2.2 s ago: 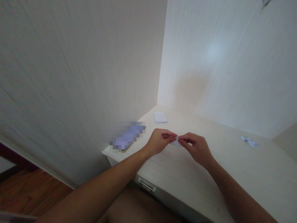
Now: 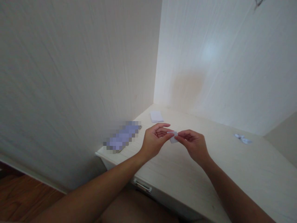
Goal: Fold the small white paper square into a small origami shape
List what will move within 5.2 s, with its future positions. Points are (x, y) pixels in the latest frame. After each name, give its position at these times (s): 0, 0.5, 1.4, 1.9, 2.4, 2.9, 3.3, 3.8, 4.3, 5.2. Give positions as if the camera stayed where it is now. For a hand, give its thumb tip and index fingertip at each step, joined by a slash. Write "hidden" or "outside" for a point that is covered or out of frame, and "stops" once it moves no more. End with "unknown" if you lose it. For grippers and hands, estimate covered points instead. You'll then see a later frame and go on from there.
left hand: (175, 135)/(170, 126) (174, 134)/(171, 129) (173, 136)/(176, 132) (175, 135)/(176, 132) (174, 134)/(175, 135) (173, 134)/(172, 135) (174, 136)/(173, 142) (174, 141)/(171, 144) (174, 143)/(172, 146) (173, 144)/(172, 148)
right hand: (176, 138)/(178, 136) (175, 137)/(177, 136) (180, 135)/(176, 134) (181, 135)/(177, 134) (179, 135)/(176, 135) (175, 138)/(175, 141) (176, 139)/(176, 142) (175, 138)/(176, 142) (177, 136)/(177, 140) (178, 135)/(177, 140)

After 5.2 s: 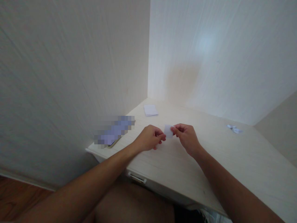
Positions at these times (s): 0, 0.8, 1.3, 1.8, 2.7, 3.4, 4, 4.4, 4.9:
small white paper square: (168, 131) (173, 127) (174, 125) (172, 125) (172, 125) (171, 128) (169, 125) (168, 124) (165, 126)
left hand: (166, 137)/(166, 141) (172, 133)/(170, 131) (173, 132)/(170, 125) (168, 127)/(168, 124) (167, 127)/(168, 130) (169, 135)/(169, 138) (166, 129)/(166, 133) (167, 129)/(167, 129) (166, 128)/(168, 128)
right hand: (171, 128)/(171, 132) (177, 123)/(177, 127) (177, 122)/(177, 126) (175, 123)/(176, 128) (175, 123)/(175, 127) (175, 125)/(175, 129) (172, 127)/(170, 130) (171, 126)/(170, 126) (169, 130)/(168, 129)

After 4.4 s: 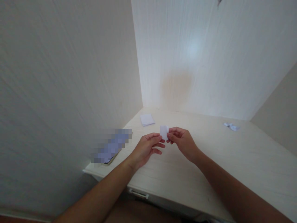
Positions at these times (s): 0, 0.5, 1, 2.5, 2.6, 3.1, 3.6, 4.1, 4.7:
small white paper square: (164, 133) (161, 135) (162, 146) (161, 152) stops
left hand: (163, 137)/(164, 137) (162, 136)/(164, 136) (163, 146)/(164, 134) (160, 147)/(160, 145) (160, 146)/(160, 145) (158, 148)/(163, 150) (157, 151)/(165, 149) stops
right hand: (166, 134)/(166, 134) (165, 138)/(164, 137) (166, 141)/(162, 144) (168, 158)/(163, 154) (168, 157)/(163, 154) (168, 155)/(163, 154) stops

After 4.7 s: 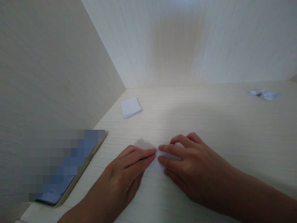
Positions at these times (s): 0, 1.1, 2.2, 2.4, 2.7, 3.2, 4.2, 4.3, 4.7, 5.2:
small white paper square: (157, 162) (159, 161) (152, 165) (150, 166) (165, 157) (175, 167) (171, 174) (171, 174) (174, 176) (174, 181)
left hand: (146, 166)/(161, 159) (153, 170)/(166, 158) outside/(145, 187) (137, 194)/(148, 175) (152, 181)/(165, 169) outside/(183, 188) outside/(184, 194) outside/(182, 193) outside/(182, 196) outside/(182, 194)
right hand: (168, 167)/(160, 164) (170, 167)/(160, 163) (173, 172)/(161, 167) (172, 172)/(159, 169) (182, 156)/(166, 156) (174, 156)/(166, 145) (169, 160)/(168, 162) (169, 160)/(167, 164) (173, 164)/(172, 165) (177, 176)/(174, 175)

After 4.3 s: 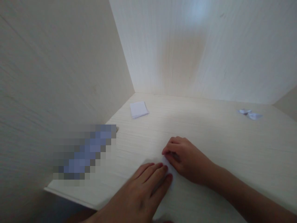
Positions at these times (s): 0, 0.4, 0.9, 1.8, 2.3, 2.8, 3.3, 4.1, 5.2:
small white paper square: (168, 166) (169, 167) (170, 171) (170, 176) (170, 178) (170, 176) (170, 175) (174, 178) (170, 192)
left hand: (171, 220)/(174, 179) (171, 220)/(174, 180) (168, 218)/(174, 179) (162, 205)/(171, 179) (160, 200)/(172, 173) (162, 200)/(171, 172) (162, 200)/(174, 173) (169, 221)/(175, 179) (161, 206)/(174, 193)
right hand: (167, 156)/(165, 159) (170, 159)/(168, 160) (172, 168)/(169, 167) (178, 175)/(176, 175) (180, 177)/(176, 176) (179, 178)/(180, 182) (179, 182)/(175, 180) (204, 201)/(182, 173) (179, 191)/(172, 185)

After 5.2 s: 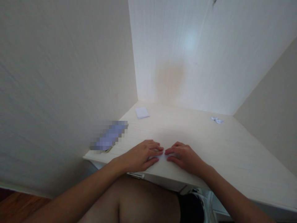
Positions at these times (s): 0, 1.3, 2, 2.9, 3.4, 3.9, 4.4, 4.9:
small white paper square: (164, 157) (160, 168) (158, 159) (157, 157) stops
left hand: (159, 161)/(166, 156) (157, 168)/(164, 168) (156, 167)/(159, 159) (152, 160)/(158, 159) (156, 157)/(158, 158) (152, 160)/(159, 160) (153, 161)/(158, 159) (151, 161)/(156, 159)
right hand: (169, 158)/(165, 155) (165, 174)/(160, 164) (163, 162)/(158, 157) (164, 159)/(158, 157) (162, 154)/(156, 153) (162, 155)/(157, 154) (160, 166)/(158, 161) (160, 165)/(156, 159)

